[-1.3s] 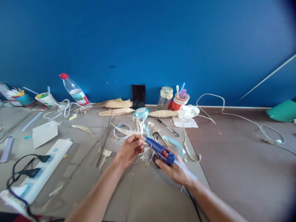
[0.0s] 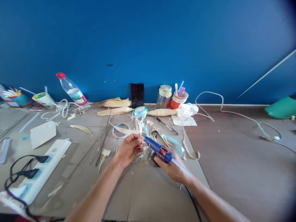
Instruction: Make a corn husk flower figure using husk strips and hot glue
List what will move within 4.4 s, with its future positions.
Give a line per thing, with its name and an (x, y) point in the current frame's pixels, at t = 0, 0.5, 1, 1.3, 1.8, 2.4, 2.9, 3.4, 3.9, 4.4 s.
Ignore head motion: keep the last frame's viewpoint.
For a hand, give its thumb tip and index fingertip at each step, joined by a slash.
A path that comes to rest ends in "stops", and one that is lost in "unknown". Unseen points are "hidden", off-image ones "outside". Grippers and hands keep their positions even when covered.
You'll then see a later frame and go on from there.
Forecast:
blue hot glue gun: (161, 151) (161, 151) (162, 151) (162, 152) (178, 152) (194, 160) (191, 160) stops
right hand: (156, 157)/(160, 159) (156, 157)/(160, 159) (156, 157)/(161, 160) (156, 158)/(161, 160) (174, 158)/(168, 151) (197, 165)/(193, 155) (164, 147)/(160, 149) unknown

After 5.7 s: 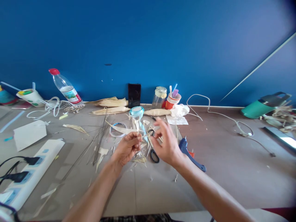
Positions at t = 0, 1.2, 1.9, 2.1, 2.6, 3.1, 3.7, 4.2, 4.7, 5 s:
corn husk flower on a wire stem: (138, 130) (140, 130) (142, 132) (143, 132) stops
left hand: (143, 138)/(140, 137) (142, 134)/(142, 136) (143, 137)/(144, 137) (144, 138)/(146, 139) (145, 138)/(146, 143) (145, 137)/(145, 141) (146, 138)/(145, 140) stops
right hand: (153, 137)/(152, 123) (146, 134)/(147, 137) (148, 136)/(145, 137) (148, 135)/(145, 137) (147, 135)/(145, 138) (151, 131)/(150, 132) (149, 132)/(148, 135) (148, 134)/(147, 137) (147, 135)/(148, 139) (149, 134)/(148, 136)

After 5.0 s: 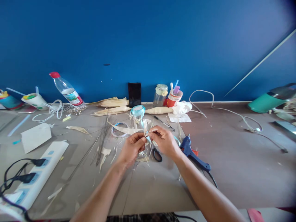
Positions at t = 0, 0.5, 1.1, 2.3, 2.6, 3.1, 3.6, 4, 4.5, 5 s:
corn husk flower on a wire stem: (146, 131) (146, 132) (145, 132) (142, 132) (141, 131) (139, 130) stops
small narrow husk strip: (148, 133) (148, 134) (146, 135) (147, 137) (145, 140) (146, 132) (146, 133) (146, 135) hidden hidden
left hand: (148, 138)/(147, 138) (146, 137)/(147, 138) (147, 137)/(147, 139) (145, 135)/(142, 141) (143, 135)/(144, 137) (142, 135)/(142, 134) (142, 135)/(144, 136) (142, 135)/(143, 137) (139, 133)/(142, 136) (141, 133)/(140, 138)
right hand: (150, 133)/(149, 135) (150, 135)/(148, 138) (149, 135)/(147, 137) (149, 138)/(146, 138) (150, 141)/(145, 140) (158, 134)/(154, 135) (148, 139)/(146, 130) (149, 137)/(147, 129) (149, 137)/(145, 134) (148, 139)/(143, 136)

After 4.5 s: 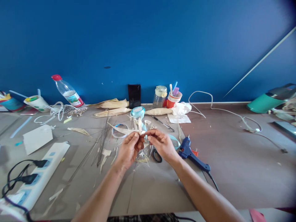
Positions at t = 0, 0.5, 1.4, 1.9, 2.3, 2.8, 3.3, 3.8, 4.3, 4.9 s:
corn husk flower on a wire stem: (140, 131) (139, 131) (136, 130) (140, 130) (143, 131) (144, 133) (139, 129) (132, 125) (125, 124) (133, 127)
long tapered corn husk piece: hidden hidden hidden hidden hidden hidden hidden hidden (155, 128) (150, 131)
left hand: (139, 134)/(142, 137) (140, 134)/(140, 139) (138, 135)/(137, 138) (141, 135)/(142, 138) (143, 135)/(144, 140) (143, 136)/(145, 143) (140, 135)/(142, 134) (132, 132)/(132, 132) (128, 130)/(128, 130) (134, 132)/(134, 131)
right hand: (148, 137)/(145, 135) (148, 140)/(143, 137) (148, 138)/(144, 135) (148, 138)/(143, 135) (145, 138)/(144, 137) (146, 137)/(146, 140) (148, 136)/(147, 131) (152, 135)/(149, 136) (161, 128)/(157, 128) (154, 136)/(155, 139)

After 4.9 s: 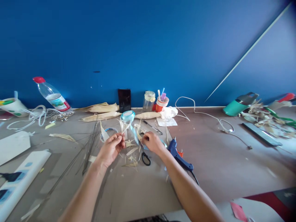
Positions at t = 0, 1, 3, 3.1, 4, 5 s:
corn husk flower on a wire stem: (123, 131) (126, 132) (119, 132) (118, 133) (109, 135) (109, 135)
long tapered corn husk piece: (139, 134) (141, 133) hidden (114, 174) (120, 155) (126, 141)
left hand: (123, 137)/(124, 135) (125, 137)/(125, 134) (114, 133)/(116, 138) (112, 133)/(115, 138) unknown
right hand: (143, 139)/(144, 142) (141, 135)/(143, 136) unknown

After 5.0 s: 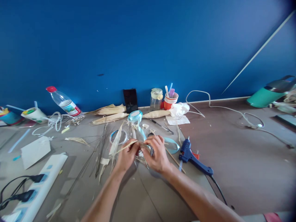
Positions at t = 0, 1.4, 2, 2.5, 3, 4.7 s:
long tapered corn husk piece: (134, 144) (135, 143) (131, 139) (150, 128) (152, 129) hidden
left hand: (140, 142)/(140, 149) (136, 141)/(136, 150) (132, 139)/(134, 144) (130, 138)/(132, 139) (121, 136)/(122, 135) unknown
right hand: (145, 147)/(144, 146) (146, 140)/(148, 147) (153, 134)/(151, 137) (156, 133)/(154, 134) (158, 133)/(158, 126) (148, 143)/(146, 144)

